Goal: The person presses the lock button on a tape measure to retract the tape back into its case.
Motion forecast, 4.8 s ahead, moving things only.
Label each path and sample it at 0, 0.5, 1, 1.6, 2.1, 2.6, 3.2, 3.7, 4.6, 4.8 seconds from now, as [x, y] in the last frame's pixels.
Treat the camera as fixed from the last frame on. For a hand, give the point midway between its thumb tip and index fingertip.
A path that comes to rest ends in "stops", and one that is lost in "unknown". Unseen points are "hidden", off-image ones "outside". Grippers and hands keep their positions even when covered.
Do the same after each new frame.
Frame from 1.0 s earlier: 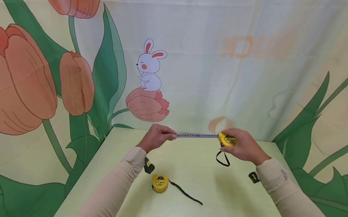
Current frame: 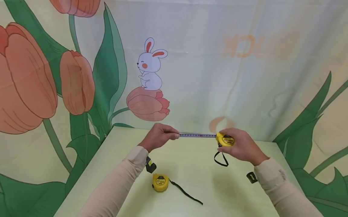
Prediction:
yellow tape measure with black strap: [225, 140] [224, 140] [223, 140] [224, 142] [224, 142] [223, 143] [222, 143] [222, 143] [220, 143] [219, 144]
left hand: [175, 133] [176, 133] [178, 133] [180, 135] [180, 135] [180, 135] [181, 135] [182, 136] stops
right hand: [210, 138] [209, 139] [208, 139] [209, 141] [208, 141] [208, 141] [207, 142] stops

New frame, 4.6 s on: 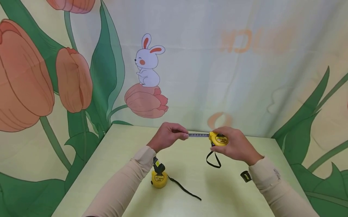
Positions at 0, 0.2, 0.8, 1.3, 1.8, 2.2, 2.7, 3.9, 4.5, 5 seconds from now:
yellow tape measure with black strap: [219, 139] [217, 139] [216, 140] [216, 139] [216, 139] [215, 139] [214, 140] [212, 139] [212, 148] [211, 174]
left hand: [183, 132] [183, 133] [186, 133] [188, 133] [189, 132] [189, 133] [190, 133] [200, 134] [201, 142] [202, 164]
right hand: [203, 138] [202, 139] [201, 139] [201, 137] [200, 138] [200, 138] [199, 138] [198, 137] [199, 144] [199, 167]

